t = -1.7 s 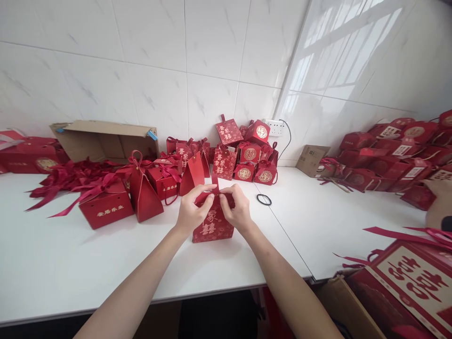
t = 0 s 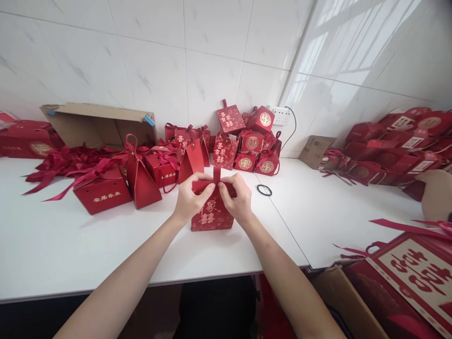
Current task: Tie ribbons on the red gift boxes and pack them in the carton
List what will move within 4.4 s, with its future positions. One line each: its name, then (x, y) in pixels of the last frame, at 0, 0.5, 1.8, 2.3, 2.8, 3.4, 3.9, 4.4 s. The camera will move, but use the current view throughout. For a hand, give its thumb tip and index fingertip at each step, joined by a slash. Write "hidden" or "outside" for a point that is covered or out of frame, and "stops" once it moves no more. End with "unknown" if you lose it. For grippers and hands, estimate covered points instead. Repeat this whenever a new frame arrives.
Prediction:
red gift box with gold characters and top tab: (212, 206) (213, 207) (213, 186) stops
left hand: (213, 184)/(212, 181) (210, 184)/(210, 176) (313, 262)/(307, 254) unknown
right hand: (222, 183)/(220, 185) (220, 182)/(220, 184) (224, 121)/(212, 122) unknown

